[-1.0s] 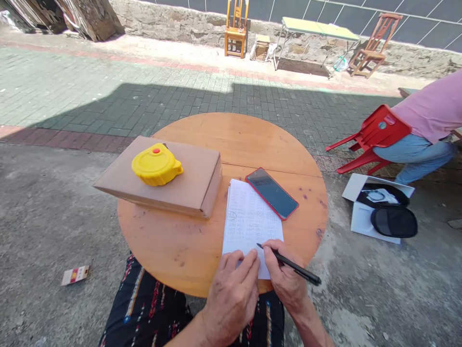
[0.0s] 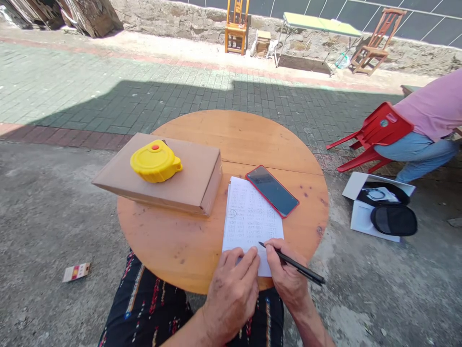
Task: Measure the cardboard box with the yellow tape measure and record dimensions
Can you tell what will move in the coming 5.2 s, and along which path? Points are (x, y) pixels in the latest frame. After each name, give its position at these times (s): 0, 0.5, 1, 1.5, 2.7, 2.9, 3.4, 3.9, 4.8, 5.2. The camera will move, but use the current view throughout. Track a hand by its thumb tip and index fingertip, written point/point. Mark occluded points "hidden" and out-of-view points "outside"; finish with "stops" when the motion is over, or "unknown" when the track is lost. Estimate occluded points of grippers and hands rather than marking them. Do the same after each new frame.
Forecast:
black pen: (292, 263) (293, 263) (301, 266) (295, 265) (295, 264) (294, 265) (294, 264) (292, 264) (294, 265) (298, 265)

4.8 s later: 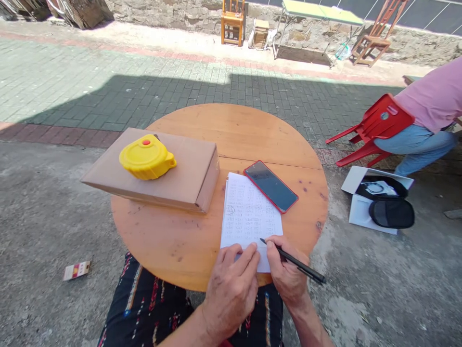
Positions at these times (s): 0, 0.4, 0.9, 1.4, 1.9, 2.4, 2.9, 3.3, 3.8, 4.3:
black pen: (293, 260) (297, 261) (299, 262) (298, 261) (298, 260) (295, 260) (296, 260) (306, 260) (263, 238) (256, 220)
right hand: (273, 241)/(266, 245) (274, 242)/(268, 246) (276, 241)/(270, 244) (275, 241)/(269, 245) (276, 241)/(269, 244) (274, 241)/(267, 243) (273, 241)/(267, 244) (280, 241)/(273, 243) (260, 223)/(251, 212) (266, 204)/(255, 199)

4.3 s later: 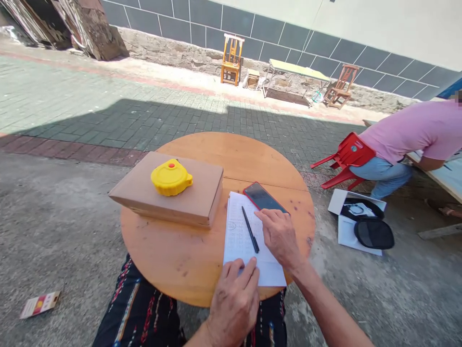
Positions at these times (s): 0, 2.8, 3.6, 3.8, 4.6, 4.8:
smartphone in red case: (264, 200) (238, 240) (244, 250) (243, 249) (247, 253) (247, 255)
left hand: (251, 283)/(261, 270) (223, 231)/(242, 229) (231, 234)/(250, 232) (230, 234)/(250, 231) (231, 236)/(256, 240) (231, 236)/(261, 243)
right hand: (264, 220)/(254, 215) (250, 257)/(256, 236) (261, 255)/(259, 237) (260, 256)/(257, 236) (271, 268)/(264, 247) (273, 270)/(265, 249)

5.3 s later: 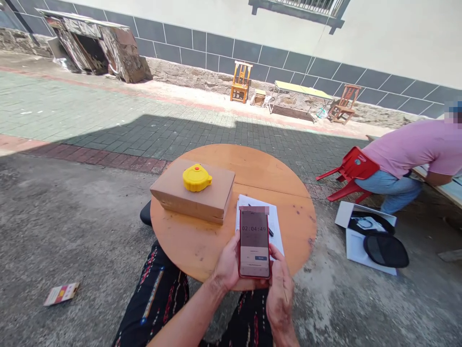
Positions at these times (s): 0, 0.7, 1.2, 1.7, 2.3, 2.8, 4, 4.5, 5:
smartphone in red case: (254, 243) (254, 242) (253, 241) (252, 241) (252, 241) (253, 240) hidden (278, 211) (278, 211)
left hand: (242, 229)/(265, 234) (241, 227)/(261, 233) (241, 228)/(260, 232) (241, 229)/(258, 231) (239, 229)/(256, 230) (240, 229)/(258, 230) (239, 232)/(250, 228) (253, 251)/(256, 236) (239, 254)/(242, 246)

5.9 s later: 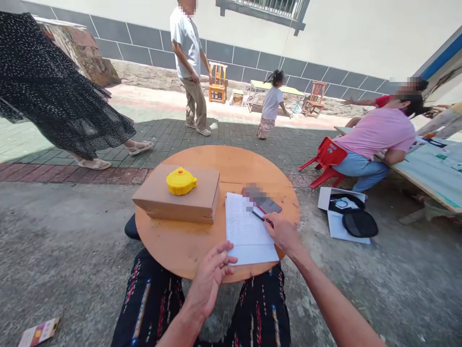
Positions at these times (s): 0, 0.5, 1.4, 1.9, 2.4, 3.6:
yellow tape measure: (181, 181) (181, 181) (251, 198) (255, 226) (231, 264) (251, 189)
brown cardboard box: (178, 195) (178, 195) (179, 199) (181, 200) (181, 200) (187, 200)
left hand: (229, 250)/(231, 245) (156, 232)/(159, 225) (151, 199)/(158, 194) unknown
right hand: (268, 221)/(263, 220) (256, 213)/(254, 213) (248, 203)/(245, 188) (269, 214)/(245, 217) (244, 281)/(217, 255) (259, 185)/(252, 180)

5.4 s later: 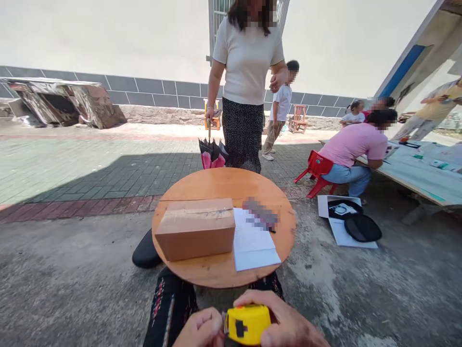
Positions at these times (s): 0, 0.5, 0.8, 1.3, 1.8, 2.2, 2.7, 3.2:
yellow tape measure: (248, 324) (250, 265) (251, 239) (252, 197) (255, 194) (255, 195) (255, 197) (259, 200)

